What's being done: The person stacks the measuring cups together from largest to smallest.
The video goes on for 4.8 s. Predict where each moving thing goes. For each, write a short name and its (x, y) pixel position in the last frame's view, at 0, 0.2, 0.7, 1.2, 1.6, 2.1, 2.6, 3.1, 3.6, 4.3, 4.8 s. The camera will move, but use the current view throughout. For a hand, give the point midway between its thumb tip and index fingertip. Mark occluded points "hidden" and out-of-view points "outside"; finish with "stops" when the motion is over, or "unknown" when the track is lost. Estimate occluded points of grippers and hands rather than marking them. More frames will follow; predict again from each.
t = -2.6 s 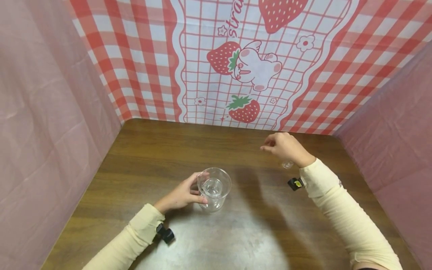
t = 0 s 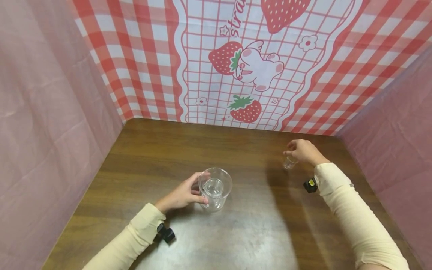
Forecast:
right hand: (289, 151) (289, 152) (291, 154) (293, 157) (292, 159) (293, 159) (292, 159) (292, 160) (291, 159) (290, 157) (290, 152)

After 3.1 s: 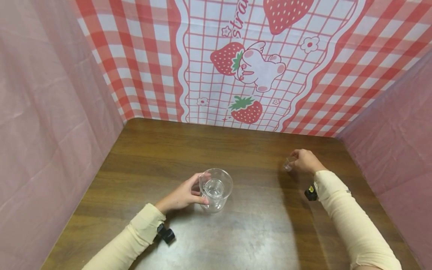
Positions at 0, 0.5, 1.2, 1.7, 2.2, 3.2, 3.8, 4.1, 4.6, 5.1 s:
small clear measuring cup: (290, 163) (289, 163) (287, 161) (287, 156) (286, 153) (281, 149) (278, 149) (276, 148) (273, 147) (270, 146)
right hand: (292, 161) (292, 160) (291, 158) (291, 153) (290, 149) (285, 146) (281, 146) (279, 145) (276, 144) (274, 142)

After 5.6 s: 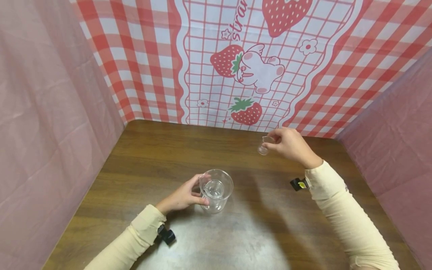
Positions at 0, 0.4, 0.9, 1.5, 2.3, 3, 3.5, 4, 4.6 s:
small clear measuring cup: (265, 146) (263, 145) (258, 146) (252, 148) (244, 154) (235, 158) (228, 162) (222, 165) (218, 169)
right hand: (269, 143) (266, 142) (261, 142) (255, 145) (246, 152) (237, 156) (231, 160) (225, 163) (220, 168)

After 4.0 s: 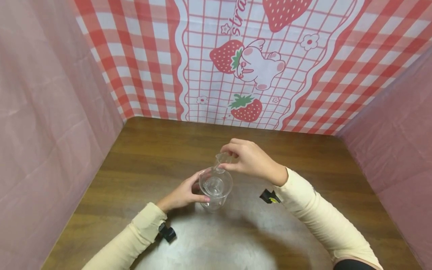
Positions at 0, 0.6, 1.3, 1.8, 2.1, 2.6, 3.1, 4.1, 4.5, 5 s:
small clear measuring cup: (222, 163) (218, 167) (216, 176) (214, 180) (213, 181) (214, 183) (213, 185) hidden hidden hidden
right hand: (225, 161) (219, 166) (216, 174) (214, 178) (213, 179) (212, 180) (212, 182) (210, 186) (210, 182) (211, 180)

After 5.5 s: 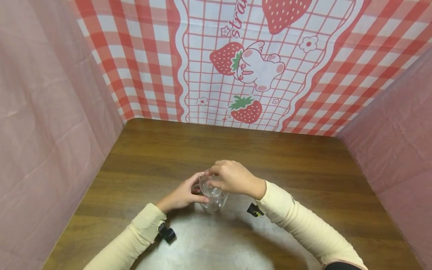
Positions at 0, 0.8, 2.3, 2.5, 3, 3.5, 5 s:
large clear measuring cup stack: (215, 192) (215, 192) (215, 192) (215, 192) (215, 192) (216, 189) (224, 177)
left hand: (214, 185) (214, 185) (214, 185) (214, 186) (214, 186) (215, 186) (223, 174)
right hand: (212, 179) (214, 175) (225, 173) (227, 174) (229, 181) (229, 186) (233, 176)

